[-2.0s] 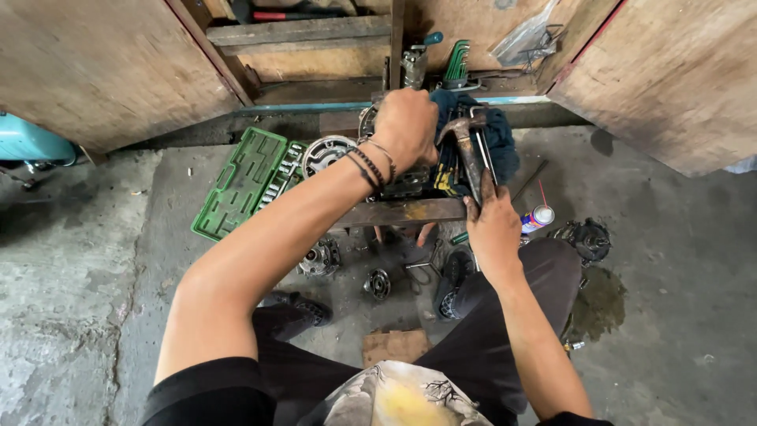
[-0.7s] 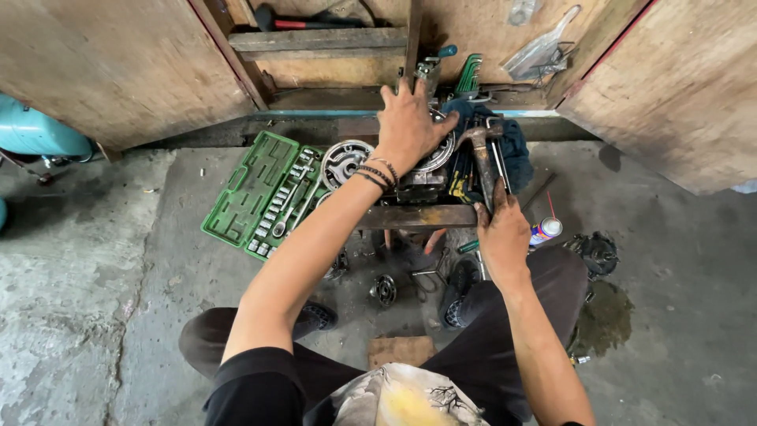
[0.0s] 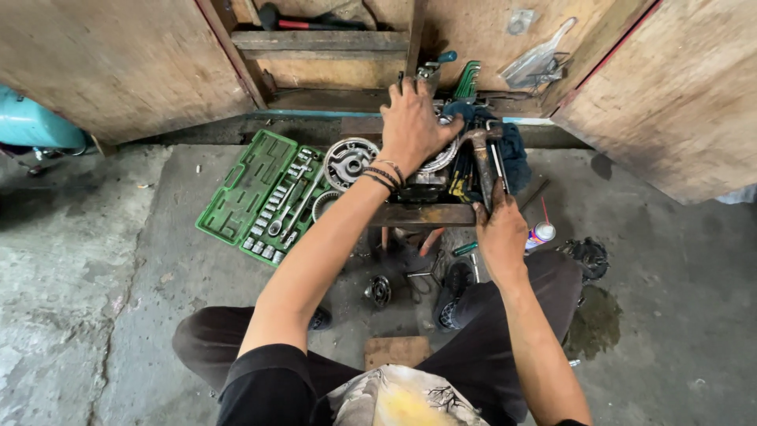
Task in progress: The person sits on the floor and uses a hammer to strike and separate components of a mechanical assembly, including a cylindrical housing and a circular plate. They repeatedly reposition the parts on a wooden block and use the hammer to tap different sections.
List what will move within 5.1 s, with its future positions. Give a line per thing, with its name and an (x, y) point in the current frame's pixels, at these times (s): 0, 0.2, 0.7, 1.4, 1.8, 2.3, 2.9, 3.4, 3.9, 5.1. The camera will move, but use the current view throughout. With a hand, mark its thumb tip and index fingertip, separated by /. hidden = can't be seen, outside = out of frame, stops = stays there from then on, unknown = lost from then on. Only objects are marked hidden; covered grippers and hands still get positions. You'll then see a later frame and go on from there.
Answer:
cylindrical metal housing with circular plate: (428, 154) (428, 154) (428, 154) (413, 130) (415, 128) (411, 124) (407, 129) (408, 135) stops
left hand: (459, 115)/(417, 88) (456, 112)/(414, 86) (432, 93)/(417, 97) (392, 117)/(391, 122) (395, 121)/(396, 123) (399, 123)/(390, 115) (395, 140)/(390, 124) (391, 155)/(390, 127) (392, 164)/(388, 131) (411, 180)/(388, 131)
right hand: (479, 207)/(499, 178) (479, 207)/(498, 179) (480, 199)/(495, 182) (463, 119)/(464, 121) (460, 114)/(463, 115) (455, 115)/(453, 117) (455, 133)/(453, 124) (456, 146)/(455, 136) (450, 160)/(454, 135) (452, 163)/(458, 135)

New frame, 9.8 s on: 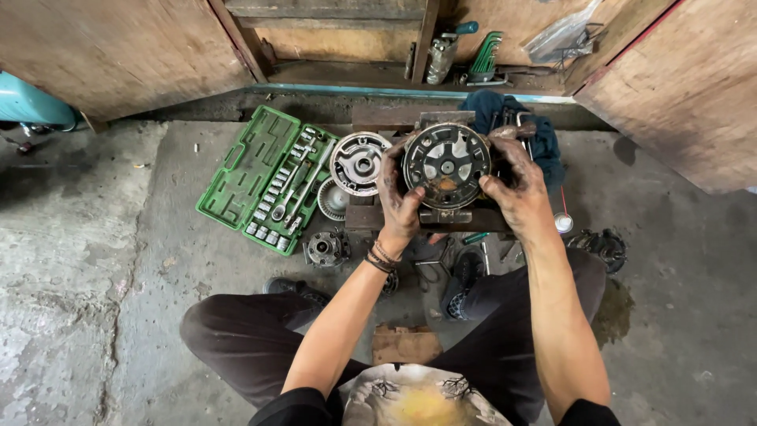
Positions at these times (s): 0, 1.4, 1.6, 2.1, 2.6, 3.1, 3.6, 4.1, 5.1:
claw hammer: (509, 135) (509, 135) (509, 135) (509, 135) (509, 135) (509, 135) (509, 135) (509, 135) (523, 217)
cylindrical metal housing with circular plate: (446, 168) (450, 159) (452, 156) (448, 146) (453, 151) (444, 156) (440, 151) stops
small dark metal ring part: hidden hidden hidden hidden (592, 48) (576, 230) (529, 214) (564, 210) (429, 280)
left hand: (426, 192)/(411, 141) (423, 167)/(417, 136) (425, 164)/(418, 133) (422, 155)/(415, 131) (426, 154)/(412, 138) (413, 153)/(407, 141) (409, 138)/(401, 128) (409, 154)/(403, 144) (451, 278)/(445, 274)
right hand: (476, 182)/(486, 146) (501, 153)/(498, 145) (499, 152)/(498, 144) (469, 158)/(495, 136) (569, 73)/(579, 49) (554, 235)/(549, 235) (504, 219)/(502, 201) (544, 205)/(543, 205) (503, 239)/(525, 230)

